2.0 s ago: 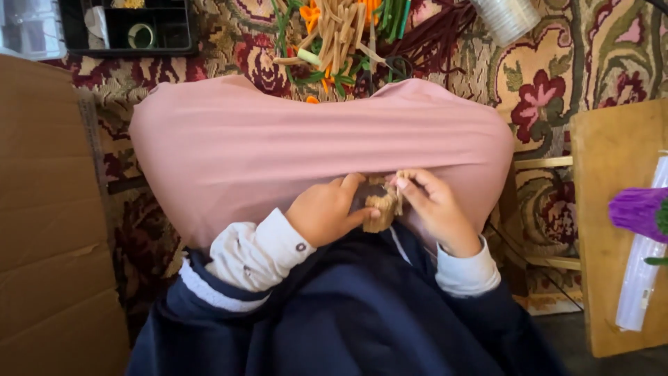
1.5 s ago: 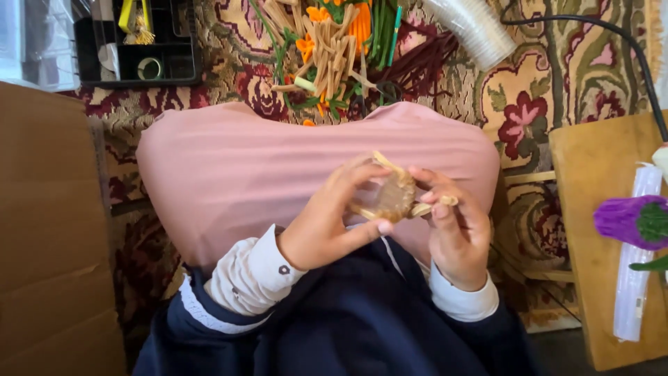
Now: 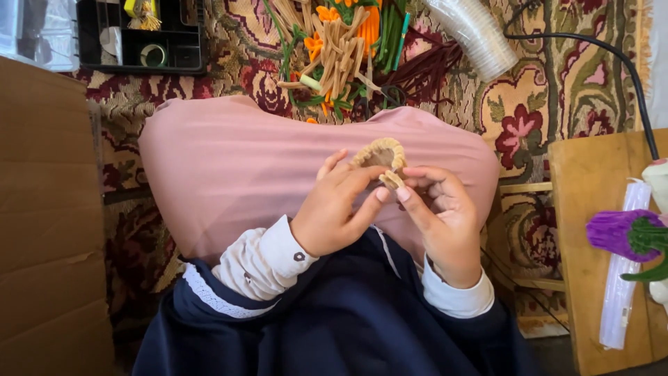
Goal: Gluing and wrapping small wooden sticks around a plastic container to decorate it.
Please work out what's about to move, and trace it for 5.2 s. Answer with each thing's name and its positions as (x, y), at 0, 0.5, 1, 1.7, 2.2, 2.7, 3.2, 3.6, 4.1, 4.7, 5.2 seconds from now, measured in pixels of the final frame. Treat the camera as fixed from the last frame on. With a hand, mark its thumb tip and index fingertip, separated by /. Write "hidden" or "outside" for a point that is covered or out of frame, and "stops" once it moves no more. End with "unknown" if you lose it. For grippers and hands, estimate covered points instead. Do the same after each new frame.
clear plastic cup covered with tan sticks: (380, 161) (386, 162) (384, 165) (378, 159) (379, 159) (379, 167) (381, 172) (379, 169) (383, 174) (382, 166) (382, 167)
tan fuzzy craft stick: (391, 181) (393, 179) (390, 183) (384, 184) (381, 186) (383, 191) (385, 195) stops
left hand: (384, 192)/(388, 169) (386, 189)/(389, 177) (387, 186)/(387, 183) (374, 173)/(369, 169) (372, 175)/(370, 167) (376, 183)/(369, 181) (377, 191)/(372, 188) (371, 180)/(363, 185) stops
right hand: (400, 192)/(409, 166) (401, 185)/(406, 180) (391, 188)/(398, 182) (392, 196)/(398, 190) (386, 196)/(397, 194) (389, 201)/(395, 198) (399, 200)/(403, 196) (410, 196)/(404, 195) (402, 197)/(402, 206) (411, 197)/(406, 193) (412, 195)/(408, 191)

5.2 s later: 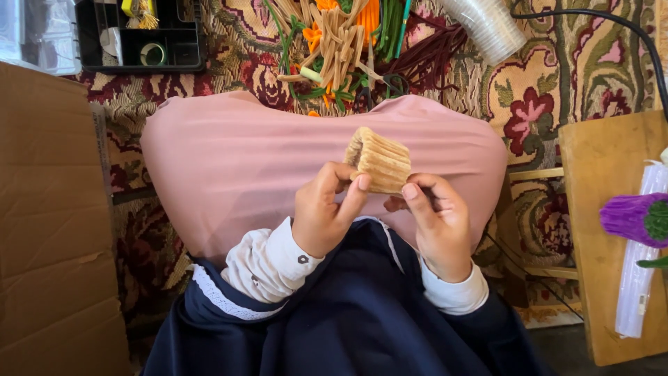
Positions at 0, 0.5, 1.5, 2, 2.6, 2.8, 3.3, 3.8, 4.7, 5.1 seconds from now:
left hand: (367, 178)/(363, 181) (357, 173)/(355, 178) (355, 175)/(355, 178) (353, 168)/(355, 173) (353, 170)/(355, 171) (352, 169)/(355, 170) (356, 170)/(358, 172) (358, 172)/(357, 172) (353, 164)/(358, 167) (359, 166)/(364, 166)
right hand: (410, 187)/(407, 184) (411, 187)/(405, 186) (430, 194)/(423, 187) (399, 197)/(406, 194) (400, 186)/(403, 181) (398, 187)/(408, 175) (392, 184)/(411, 181) (401, 182)/(409, 171) (393, 186)/(394, 179) (396, 185)/(398, 181)

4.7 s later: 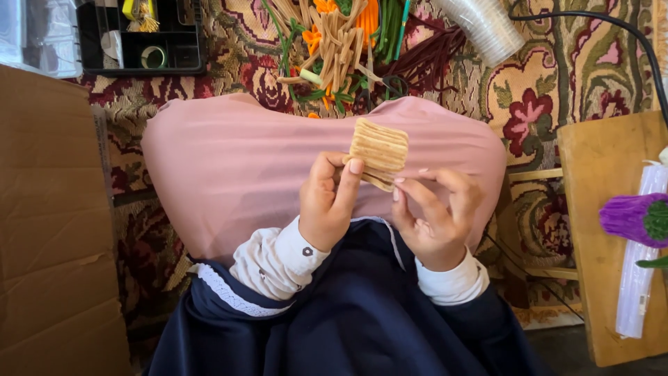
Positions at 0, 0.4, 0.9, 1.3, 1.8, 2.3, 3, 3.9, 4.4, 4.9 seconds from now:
clear plastic cup covered with tan sticks: (379, 151) (382, 152) (387, 149) (385, 148) (378, 147) (394, 183) (404, 182) (415, 172) (411, 181) (411, 184)
tan fuzzy craft stick: (376, 181) (379, 180) (381, 173) (382, 173) (384, 182) (396, 213) (399, 182) (409, 171) (402, 182) (402, 178)
left hand: (353, 165)/(357, 167) (359, 167)/(364, 166) (371, 177)/(372, 163) (372, 175)/(367, 161) (372, 172)/(371, 164) (392, 200)/(392, 191) (394, 169)/(398, 153) (401, 195)/(396, 173) (390, 196)/(397, 135) (409, 201)/(401, 177)
right hand: (393, 186)/(394, 180) (396, 185)/(397, 181) (403, 184)/(406, 180) (406, 180)/(406, 177) (397, 199)/(400, 192) (401, 200)/(406, 184) (420, 174)/(422, 149) (423, 161)/(426, 143) (424, 182)/(429, 162) (425, 192)/(434, 159)

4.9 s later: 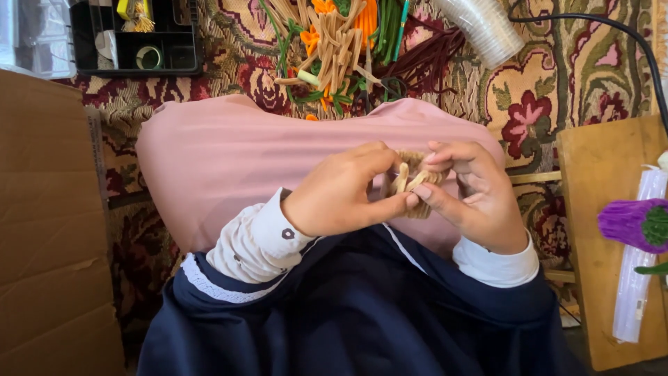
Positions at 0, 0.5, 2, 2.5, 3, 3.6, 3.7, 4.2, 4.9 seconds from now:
clear plastic cup covered with tan sticks: (411, 184) (408, 179) (416, 153) (410, 146) (405, 158) (409, 157) (409, 154) (406, 150) (435, 167)
tan fuzzy craft stick: (402, 179) (405, 179) (406, 176) (410, 179) (411, 165) (413, 149) (414, 145) (416, 141) (445, 158)
left hand: (410, 201)/(402, 177) (405, 197)/(397, 183) (407, 188)/(406, 172) (410, 183)/(413, 167) (409, 185)/(404, 151) (396, 186)/(397, 159) (401, 186)/(402, 162) (400, 174)/(402, 161) (417, 190)/(424, 165)
right hand: (425, 192)/(434, 160) (422, 196)/(424, 178) (423, 174)/(435, 173) (420, 177)/(426, 167) (420, 184)/(421, 175) (434, 153)/(434, 148) (436, 152)/(437, 148) (432, 151)/(432, 155) (443, 184)/(456, 168)

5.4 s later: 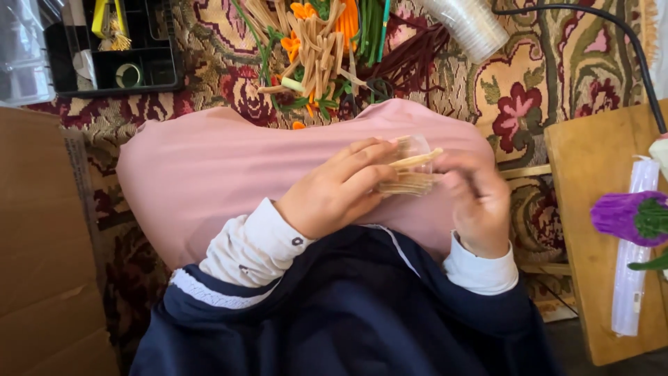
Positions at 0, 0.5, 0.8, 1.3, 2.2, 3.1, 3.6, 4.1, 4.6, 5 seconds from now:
clear plastic cup covered with tan sticks: (408, 165) (402, 159) (402, 158) (404, 159) (406, 160) (410, 166) (412, 161) (408, 155) (397, 173) (393, 173)
tan fuzzy craft stick: (415, 160) (407, 171) (413, 167) (413, 171) (408, 170) (414, 176) (416, 175) (412, 181) (406, 190) (407, 183)
left hand: (386, 190)/(398, 169) (381, 186)/(395, 172) (380, 186)/(396, 174) (380, 190)/(393, 170) (379, 183)/(376, 161) (384, 174)/(383, 170) (386, 176)/(384, 170) (383, 187)/(378, 173) (383, 195)/(388, 159) (362, 188)/(376, 154)
right hand: (449, 173)/(437, 165) (438, 166)/(433, 159) (433, 172)/(427, 177) (428, 175)/(430, 172) (431, 171)/(432, 174) (443, 180)/(435, 175) (449, 177)/(436, 169) (439, 176)/(429, 173) (435, 181)/(428, 180) (432, 177)/(423, 173)

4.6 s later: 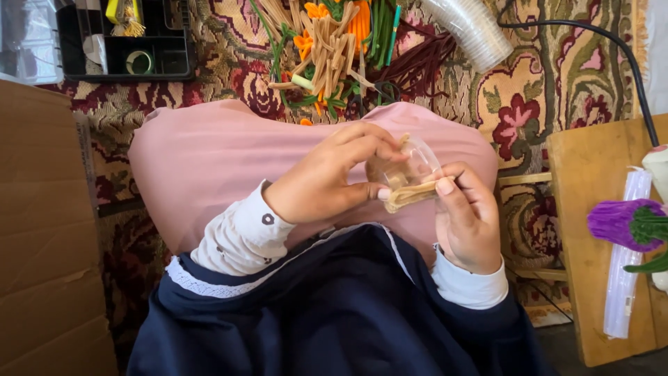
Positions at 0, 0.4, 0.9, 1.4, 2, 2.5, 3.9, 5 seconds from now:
clear plastic cup covered with tan sticks: (405, 173) (400, 173) (407, 175) (407, 166) (409, 193) (412, 204) (416, 177) (419, 171)
tan fuzzy craft stick: (413, 190) (412, 184) (421, 176) (429, 182) (425, 184) (427, 182) stops
left hand: (392, 194)/(398, 158) (372, 185)/(388, 152) (396, 194)/(410, 168) (399, 193)/(413, 175) (400, 189)/(411, 176) (417, 185)/(414, 177) (396, 185)/(407, 176) (399, 180)/(396, 178)
right hand: (441, 183)/(434, 181) (437, 179)/(428, 175) (428, 198)/(422, 182) (426, 195)/(435, 167) (429, 193)/(430, 178) (419, 189)/(421, 178) (446, 182)/(451, 171) (460, 178)/(463, 179)

